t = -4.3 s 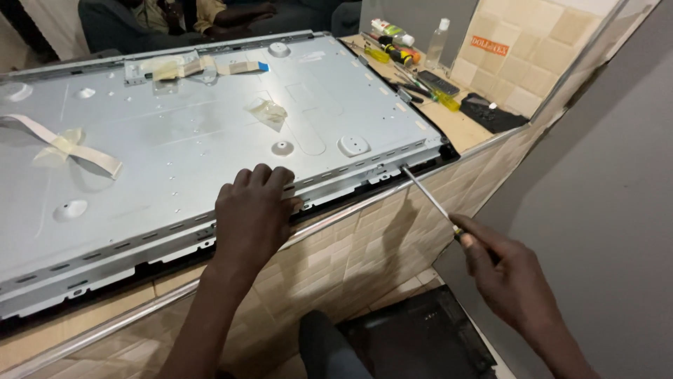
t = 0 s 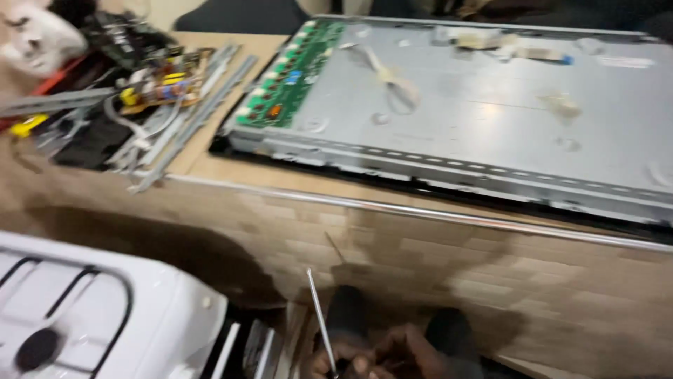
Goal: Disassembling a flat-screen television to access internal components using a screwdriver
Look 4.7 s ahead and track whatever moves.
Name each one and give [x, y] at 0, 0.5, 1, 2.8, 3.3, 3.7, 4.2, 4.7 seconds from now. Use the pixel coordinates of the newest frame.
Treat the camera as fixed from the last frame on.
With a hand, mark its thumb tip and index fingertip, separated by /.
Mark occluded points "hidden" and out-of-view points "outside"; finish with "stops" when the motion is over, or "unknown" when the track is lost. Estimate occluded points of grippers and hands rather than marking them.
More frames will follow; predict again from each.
long screwdriver with black and yellow handle: [329, 353] [359, 350] [380, 348] [329, 303] [277, 235] [261, 229] [254, 217] [252, 219]
left hand: [364, 362]/[371, 359] [246, 283]/[251, 282] [265, 276]/[275, 272] [269, 127]/[276, 105] [265, 138]/[260, 131] [259, 136]/[258, 130] [261, 142]/[259, 132] [262, 141]/[259, 131]

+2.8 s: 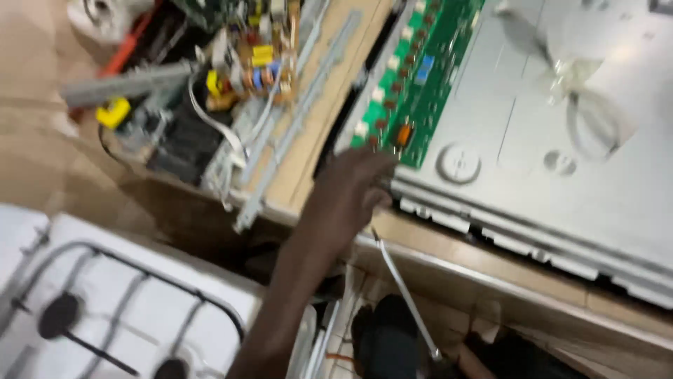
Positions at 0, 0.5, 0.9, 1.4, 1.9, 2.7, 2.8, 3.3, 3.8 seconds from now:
long screwdriver with black and yellow handle: [429, 342] [399, 319] [380, 308] [373, 296] [367, 291] [362, 289] [361, 290] [362, 292] [368, 293]
left hand: [389, 202]/[398, 175] [370, 187]/[366, 182] [364, 186]/[365, 183] [366, 192]/[366, 185] [367, 191]/[366, 184] [363, 190]/[365, 183] [363, 191]/[365, 183] [360, 192]/[362, 184] [356, 195]/[364, 183]
right hand: [444, 365]/[428, 365] [408, 337]/[393, 362] [388, 323]/[364, 340] [378, 313]/[356, 331] [370, 310]/[348, 328] [365, 307]/[345, 317] [365, 306]/[345, 318] [351, 313]/[350, 317] [367, 312]/[360, 319]

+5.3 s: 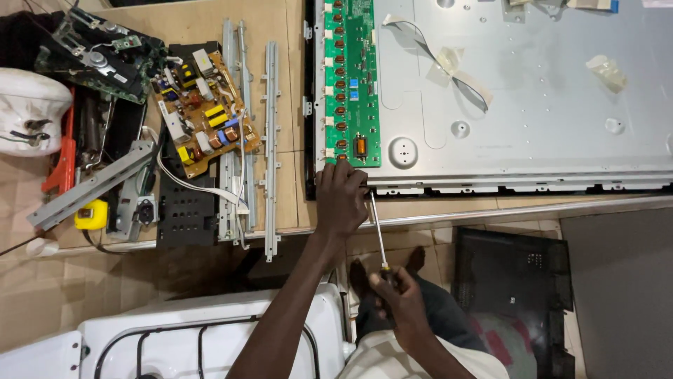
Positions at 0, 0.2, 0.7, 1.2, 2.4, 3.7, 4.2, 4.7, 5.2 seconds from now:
right hand: [377, 275]/[383, 279] [383, 269]/[380, 284] [390, 256]/[373, 276] [393, 262]/[374, 278] [384, 263]/[375, 280] [384, 265]/[371, 272] [376, 272]/[378, 276] [377, 269]/[376, 276] [377, 268]/[374, 271]

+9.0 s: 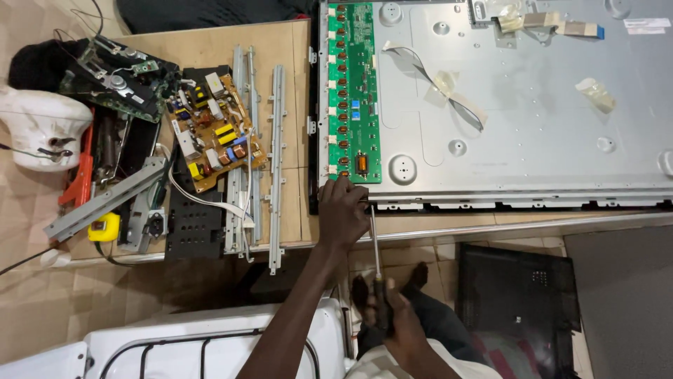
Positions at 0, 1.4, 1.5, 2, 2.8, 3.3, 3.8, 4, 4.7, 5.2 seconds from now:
long screwdriver with black and yellow handle: [379, 274] [381, 273] [379, 273] [374, 272] [378, 271] [373, 271] [369, 272] [365, 271] [375, 273] [375, 271]
left hand: [355, 209]/[362, 201] [353, 209]/[362, 199] [353, 208]/[362, 200] [355, 208]/[363, 199] [354, 202]/[359, 184] [364, 303]/[379, 305] [397, 311]/[362, 304] [376, 301]/[373, 296] [373, 300]/[373, 302] [377, 285]/[386, 299]
right hand: [386, 280]/[374, 292] [387, 285]/[380, 298] [381, 285]/[380, 292] [383, 274]/[365, 287] [374, 278]/[376, 282] [378, 273]/[361, 284] [364, 282]/[370, 282] [363, 280]/[362, 281] [414, 226]/[413, 216] [416, 198]/[405, 185]

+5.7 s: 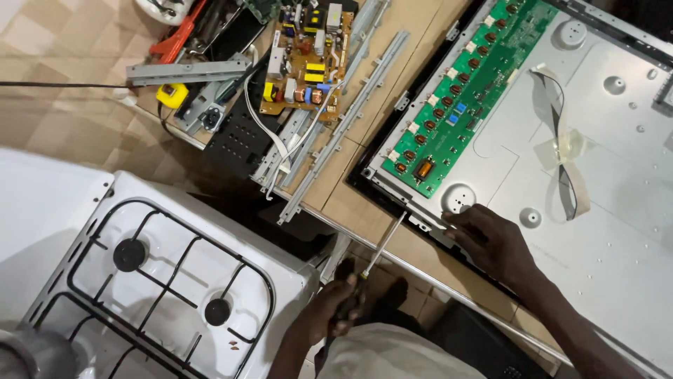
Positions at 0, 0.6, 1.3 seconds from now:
long screwdriver with black and yellow handle: [367, 272] [356, 262] [350, 277]
left hand: [355, 277]/[359, 300] [356, 275]/[349, 283] [352, 294]/[358, 320]
right hand: [449, 234]/[449, 222] [452, 229]/[448, 223] [465, 247]/[471, 228]

